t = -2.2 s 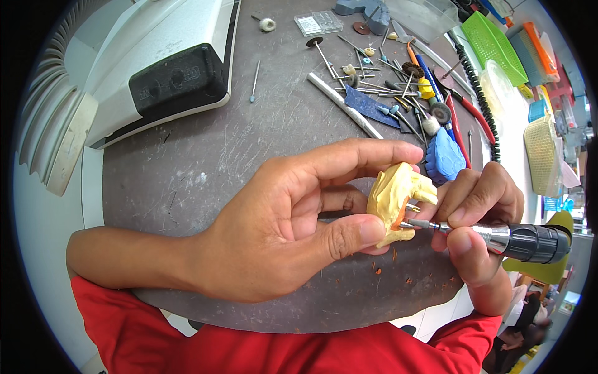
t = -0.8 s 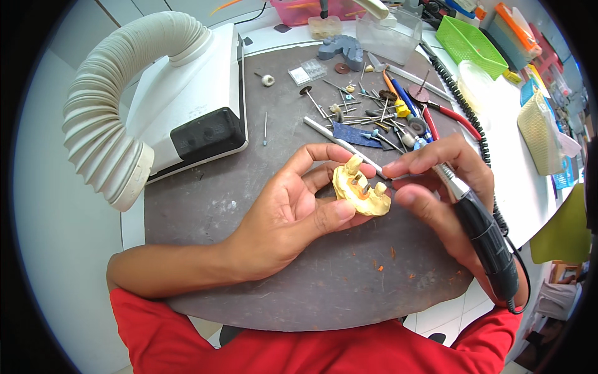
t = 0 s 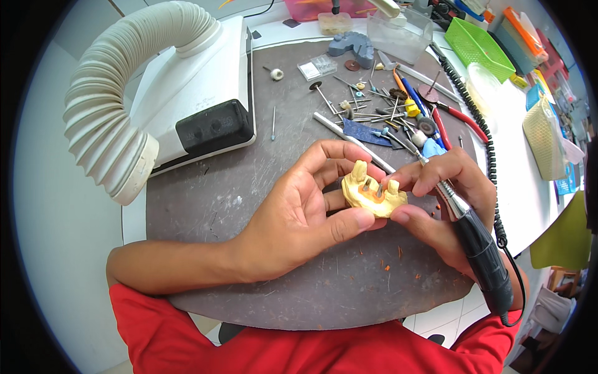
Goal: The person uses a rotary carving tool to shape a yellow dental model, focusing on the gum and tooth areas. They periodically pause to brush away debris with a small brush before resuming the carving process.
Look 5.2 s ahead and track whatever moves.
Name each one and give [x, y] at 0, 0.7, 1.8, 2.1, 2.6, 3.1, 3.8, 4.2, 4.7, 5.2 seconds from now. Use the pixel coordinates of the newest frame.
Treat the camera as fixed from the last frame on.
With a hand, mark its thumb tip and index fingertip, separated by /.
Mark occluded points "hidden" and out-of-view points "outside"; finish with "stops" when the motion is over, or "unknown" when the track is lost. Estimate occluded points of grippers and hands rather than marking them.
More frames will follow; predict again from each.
yellow dental model: [373, 195] [373, 214] [374, 196] [372, 199] [372, 199] [372, 199] [372, 202] [369, 208] [370, 215] [372, 229]
black and silver rotary carving tool: [469, 231] [471, 231] [477, 205] [476, 206] [478, 206] [477, 207] [477, 211] [472, 215] [473, 221] [470, 226]
left hand: [371, 217]/[367, 154] [364, 191]/[371, 182] [371, 225]/[370, 167] [370, 230]/[367, 169] [372, 232]/[367, 170] [373, 233]/[365, 172] [373, 244]/[372, 175] [372, 258]/[379, 187] [369, 254]/[379, 195] [367, 245]/[388, 204]
right hand: [397, 215]/[417, 189] [397, 226]/[420, 197] [411, 197]/[429, 174] [411, 197]/[427, 177] [412, 198]/[426, 178] [411, 201]/[428, 177] [408, 209]/[428, 176] [401, 217]/[424, 181] [400, 219]/[426, 180] [401, 223]/[427, 185]

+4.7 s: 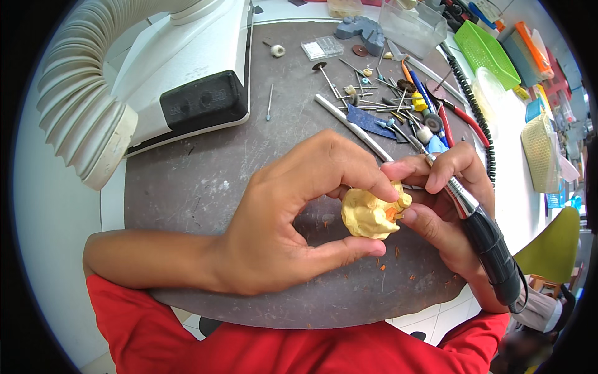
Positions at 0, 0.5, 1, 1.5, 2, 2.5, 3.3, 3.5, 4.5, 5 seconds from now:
yellow dental model: [373, 211] [374, 227] [389, 203] [377, 199] [367, 183] [384, 190] [389, 196] stops
black and silver rotary carving tool: [478, 226] [476, 231] [478, 238] [480, 230] [492, 222] [495, 233] [485, 224] stops
left hand: [368, 253]/[388, 191] [365, 243]/[399, 202] [378, 212]/[384, 149] [373, 250]/[396, 160] [371, 226]/[382, 143] [375, 213]/[389, 151] [375, 216]/[393, 160] [375, 217]/[394, 161] unknown
right hand: [403, 217]/[435, 179] [404, 222]/[436, 184] [404, 239]/[433, 195] [405, 223]/[431, 182] [438, 187]/[438, 170] [450, 222]/[451, 194] [446, 218]/[448, 194] [444, 220]/[447, 196] [436, 227]/[445, 205] [436, 227]/[445, 206]

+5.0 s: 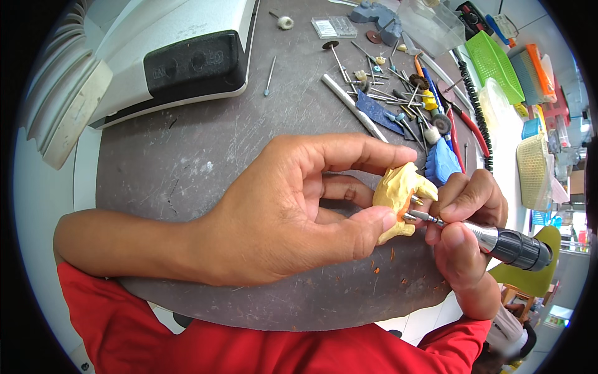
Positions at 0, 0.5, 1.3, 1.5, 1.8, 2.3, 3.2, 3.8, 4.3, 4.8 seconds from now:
yellow dental model: [399, 197] [398, 197] [398, 196] [398, 196] [397, 197] [401, 195] [399, 204] [400, 214] [397, 200] [397, 192]
left hand: [386, 223]/[402, 159] [384, 222]/[400, 159] [386, 219]/[401, 158] [386, 220]/[403, 157] [385, 217]/[402, 157] [390, 167]/[407, 162] [387, 173]/[400, 163] [387, 192]/[395, 185] [385, 203]/[392, 163] [387, 221]/[394, 153]
right hand: [444, 237]/[455, 215] [444, 237]/[454, 215] [448, 237]/[455, 213] [445, 237]/[453, 214] [450, 233]/[453, 214] [469, 202]/[472, 174] [418, 228]/[454, 194] [425, 216]/[446, 186] [426, 215]/[451, 182] [425, 225]/[457, 188]

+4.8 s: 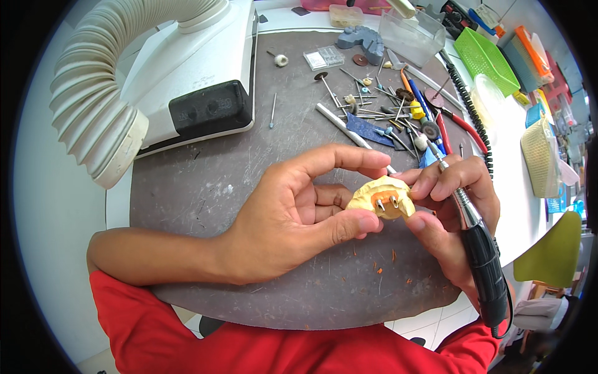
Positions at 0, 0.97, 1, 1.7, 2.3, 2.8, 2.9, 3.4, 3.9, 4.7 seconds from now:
black and silver rotary carving tool: [477, 238] [476, 238] [475, 238] [476, 242] [493, 237] [488, 233] [488, 232] [477, 223] stops
left hand: [372, 221]/[380, 164] [372, 215]/[384, 169] [371, 212]/[383, 169] [362, 183]/[382, 180] [375, 193]/[385, 158] [373, 196]/[391, 167] [375, 195]/[393, 169] [370, 189]/[391, 172] [370, 191]/[392, 177] [374, 195]/[394, 178]
right hand: [411, 223]/[439, 186] [411, 221]/[441, 184] [410, 223]/[440, 185] [410, 235]/[440, 187] [440, 204]/[434, 186] [433, 220]/[447, 195] [433, 225]/[446, 200] [426, 223]/[435, 201] [420, 226]/[431, 205] [421, 222]/[430, 204]

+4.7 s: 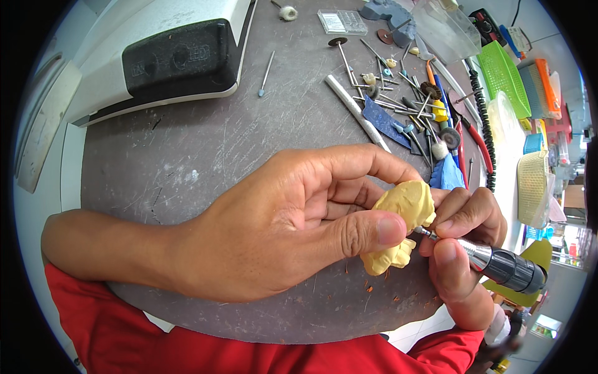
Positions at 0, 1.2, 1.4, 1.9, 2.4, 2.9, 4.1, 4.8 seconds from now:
yellow dental model: [404, 221] [403, 222] [403, 220] [402, 218] [401, 216] [401, 215] [414, 202] [407, 205]
black and silver rotary carving tool: [491, 262] [491, 263] [491, 262] [491, 261] [490, 259] [502, 261] [488, 269] [480, 272]
right hand: [436, 250]/[447, 229] [442, 251]/[447, 228] [442, 250]/[446, 228] [441, 248]/[447, 228] [441, 246]/[448, 227] [473, 222]/[469, 204] [420, 240]/[476, 199] [407, 251]/[465, 203]

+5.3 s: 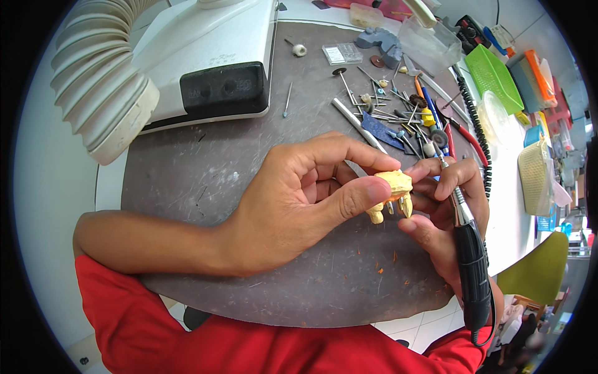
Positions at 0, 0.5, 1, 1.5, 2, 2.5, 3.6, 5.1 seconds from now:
yellow dental model: [392, 190] [392, 190] [395, 191] [405, 205] [402, 199] [401, 201] [385, 190] [339, 204]
black and silver rotary carving tool: [468, 238] [465, 238] [472, 242] [479, 243] [471, 250] [469, 248] [472, 250] [492, 198]
left hand: [383, 188]/[392, 171] [385, 194]/[389, 174] [384, 209]/[398, 170] [388, 213]/[399, 162] [389, 200]/[403, 164] [391, 211]/[401, 160] [381, 222]/[373, 155] [341, 237]/[363, 177]
right hand: [404, 222]/[439, 185] [402, 223]/[435, 189] [407, 223]/[448, 189] [420, 214]/[458, 185] [414, 211]/[456, 191] [412, 210]/[451, 192] [441, 219]/[444, 181] [522, 82]/[516, 70]

